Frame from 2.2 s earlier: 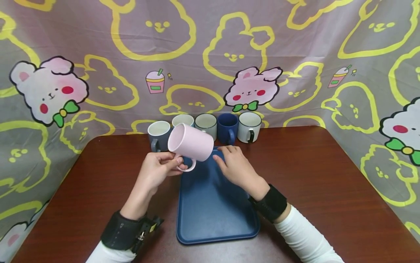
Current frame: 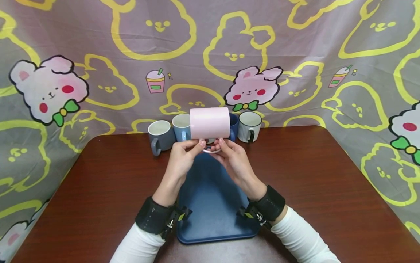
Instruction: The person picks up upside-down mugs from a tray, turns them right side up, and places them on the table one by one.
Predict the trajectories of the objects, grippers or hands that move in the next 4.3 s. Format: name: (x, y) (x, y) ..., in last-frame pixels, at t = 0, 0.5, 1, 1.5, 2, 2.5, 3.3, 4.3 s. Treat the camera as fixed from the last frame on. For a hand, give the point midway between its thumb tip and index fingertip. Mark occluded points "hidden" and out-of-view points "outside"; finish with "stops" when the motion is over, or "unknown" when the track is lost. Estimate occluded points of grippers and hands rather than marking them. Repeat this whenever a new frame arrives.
pink mug: (210, 123) (212, 122) (231, 112) (251, 108) (269, 105) (278, 107) (280, 116) (272, 120)
left hand: (196, 141) (200, 142) (199, 143) (195, 149) (191, 153) (187, 160) (182, 167) (172, 173)
right hand: (208, 141) (213, 138) (228, 130) (246, 124) (260, 120) (268, 120) (269, 124) (262, 127)

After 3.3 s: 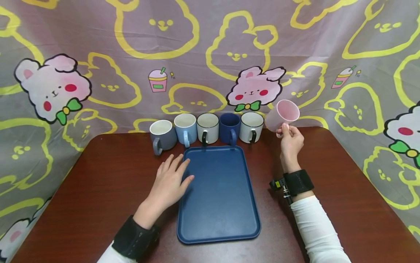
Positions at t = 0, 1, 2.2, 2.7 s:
pink mug: (282, 116) (274, 121) (272, 126) (272, 126)
left hand: (184, 167) (174, 172) (168, 173) (168, 173)
right hand: (271, 125) (264, 127) (262, 131) (263, 131)

